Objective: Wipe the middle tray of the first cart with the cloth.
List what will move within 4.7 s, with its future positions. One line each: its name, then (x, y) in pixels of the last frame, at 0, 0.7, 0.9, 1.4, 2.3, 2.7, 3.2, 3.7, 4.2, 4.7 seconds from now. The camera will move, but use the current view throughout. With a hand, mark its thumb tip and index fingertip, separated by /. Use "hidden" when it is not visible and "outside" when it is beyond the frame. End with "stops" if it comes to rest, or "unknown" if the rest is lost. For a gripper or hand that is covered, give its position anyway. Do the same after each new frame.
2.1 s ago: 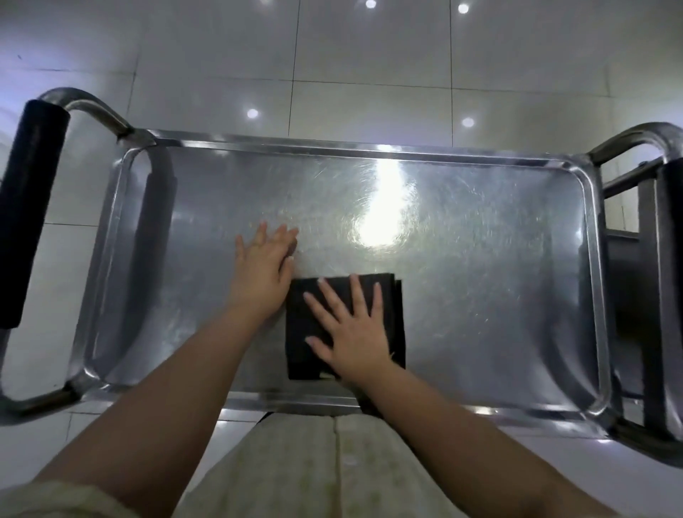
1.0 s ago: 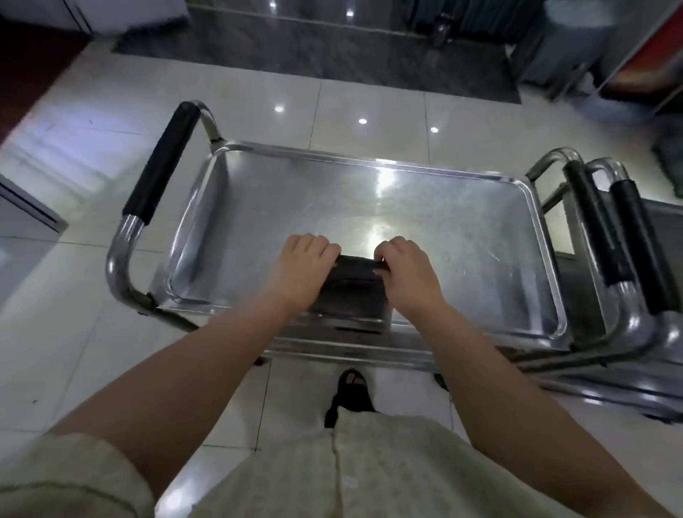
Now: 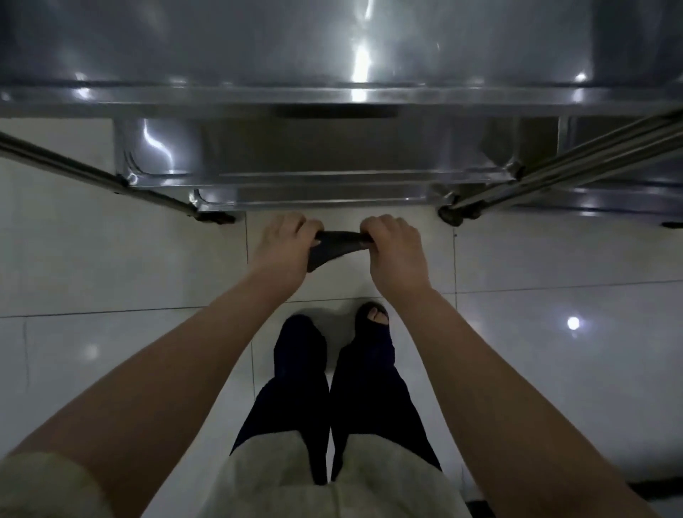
dark folded cloth: (339, 246) (378, 147) (432, 140) (381, 131) (374, 88) (484, 88) (457, 78) (366, 56) (460, 43) (471, 37)
left hand: (311, 240)/(310, 233) (328, 101)/(325, 73) (335, 110)/(331, 79) (330, 105)/(329, 79) (319, 70)/(320, 40) (329, 72)/(323, 44) (327, 70)/(323, 41) (320, 66)/(309, 31) stops
right hand: (383, 250)/(368, 238) (349, 145)/(355, 115) (404, 137)/(416, 105) (351, 129)/(360, 96) (345, 87)/(353, 56) (455, 74)/(478, 53) (430, 68)/(446, 42) (335, 52)/(342, 21) (428, 28)/(450, 7) (440, 26)/(460, 3)

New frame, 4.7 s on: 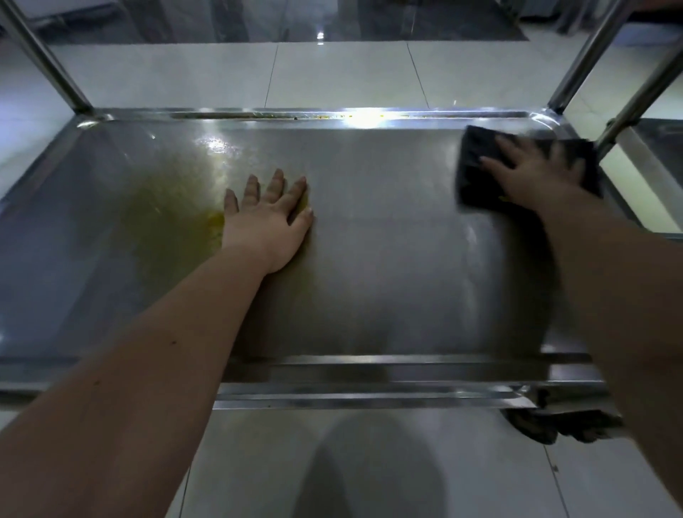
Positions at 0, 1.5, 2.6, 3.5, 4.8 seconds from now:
dark folded cloth: (527, 173) (379, 163) (452, 240) (526, 170) (313, 297)
left hand: (310, 208)/(301, 173) (300, 206)/(296, 174) (314, 209)/(304, 174) (321, 210)/(311, 177) (373, 291)/(348, 238)
right hand: (479, 162)/(498, 142) (332, 157)/(350, 135) (410, 244)/(411, 200) (478, 165)/(494, 143) (376, 229)/(381, 204)

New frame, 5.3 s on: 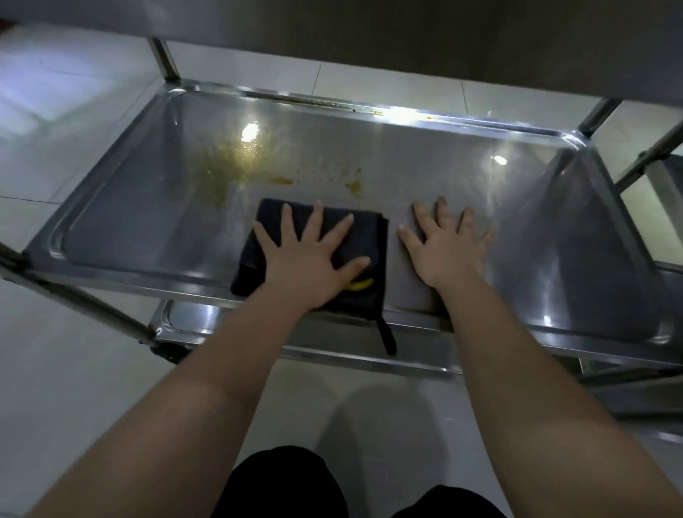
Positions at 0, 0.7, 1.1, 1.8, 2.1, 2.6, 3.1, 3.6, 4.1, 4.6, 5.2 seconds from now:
dark folded cloth: (314, 257) (324, 169) (310, 196) (314, 161) (246, 234) (207, 252) (231, 162) (195, 241) (238, 156) (156, 245) (167, 172)
left hand: (365, 256)/(348, 211) (366, 164)/(349, 135) (350, 194)/(343, 160) (353, 159)/(339, 130) (288, 230)/(285, 188) (251, 252)/(244, 206) (271, 159)/(258, 131) (243, 241)/(232, 192) (281, 161)/(268, 128) (203, 265)/(207, 209) (209, 171)/(204, 139)
right hand: (403, 226)/(418, 200) (383, 196)/(393, 171) (381, 195)/(390, 170) (380, 194)/(390, 171) (379, 197)/(390, 174) (296, 197)/(308, 172) (294, 202)/(305, 175) (293, 204)/(304, 176) (293, 202)/(304, 174) (281, 196)/(296, 168) (237, 198)/(248, 170)

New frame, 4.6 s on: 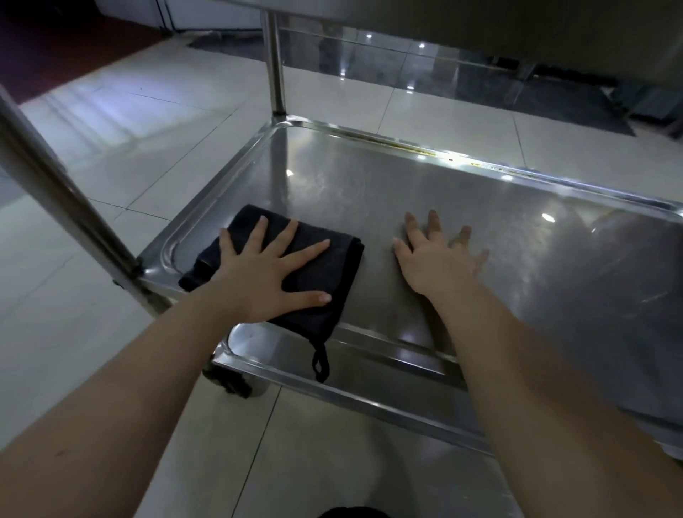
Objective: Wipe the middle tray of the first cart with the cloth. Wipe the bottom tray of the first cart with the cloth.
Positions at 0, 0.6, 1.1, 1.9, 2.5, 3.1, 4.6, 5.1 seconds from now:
dark folded cloth: (277, 268) (279, 196) (267, 208) (286, 195) (265, 285) (455, 317) outside (543, 424)
left hand: (325, 296)/(325, 238) (322, 201)/(316, 170) (311, 213)/(307, 179) (330, 200)/(321, 169) (318, 290)/(309, 240) (446, 281)/(443, 255) (525, 479)/(534, 474) (478, 396)/(476, 367)
right hand: (395, 234)/(408, 208) (348, 231)/(359, 204) (350, 230)/(359, 206) (351, 230)/(360, 206) (364, 227)/(365, 210) (497, 284)/(487, 265) outside (518, 411)/(527, 384)

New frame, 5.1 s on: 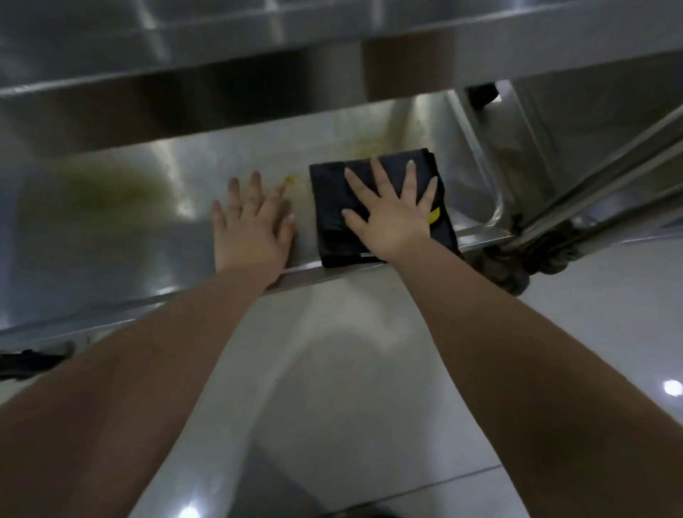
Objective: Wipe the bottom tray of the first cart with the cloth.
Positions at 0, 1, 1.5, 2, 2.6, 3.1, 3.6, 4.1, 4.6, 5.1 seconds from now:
dark folded cloth: (381, 208) (364, 139) (337, 166) (434, 149) (357, 133) (429, 192) (413, 198) (305, 208) (205, 193) (305, 141)
left hand: (288, 215)/(278, 179) (269, 201)/(264, 167) (271, 202)/(264, 167) (271, 201)/(264, 167) (273, 200)/(264, 166) (276, 201)/(269, 168) (146, 231)/(140, 199) (147, 230)/(138, 198) (143, 231)/(131, 196) (149, 228)/(136, 192)
right hand: (345, 208)/(351, 169) (318, 140)/(331, 108) (293, 164)/(301, 130) (399, 156)/(404, 120) (316, 134)/(328, 103) (395, 192)/(400, 156) (374, 199)/(388, 164) (266, 211)/(274, 171) (162, 203)/(167, 164) (262, 141)/(281, 110)

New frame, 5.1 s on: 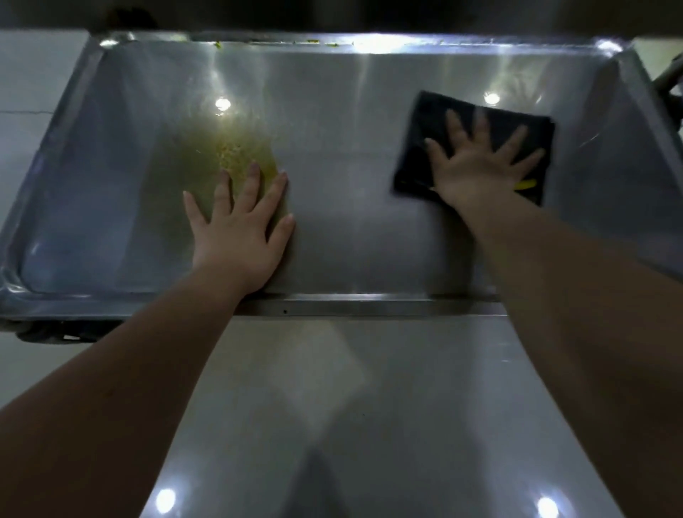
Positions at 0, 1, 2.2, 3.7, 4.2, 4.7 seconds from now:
dark folded cloth: (475, 152) (347, 234) (243, 239) (169, 259) (74, 270) (129, 203)
left hand: (289, 213)/(282, 169) (267, 214)/(264, 171) (291, 234)/(269, 182) (242, 255)/(217, 203) (153, 267)/(129, 216) (195, 201)/(173, 153)
right hand: (428, 141)/(453, 111) (300, 234)/(312, 187) (374, 245)/(386, 202) (308, 236)/(316, 188) (292, 250)/(299, 205) (299, 254)/(301, 209)

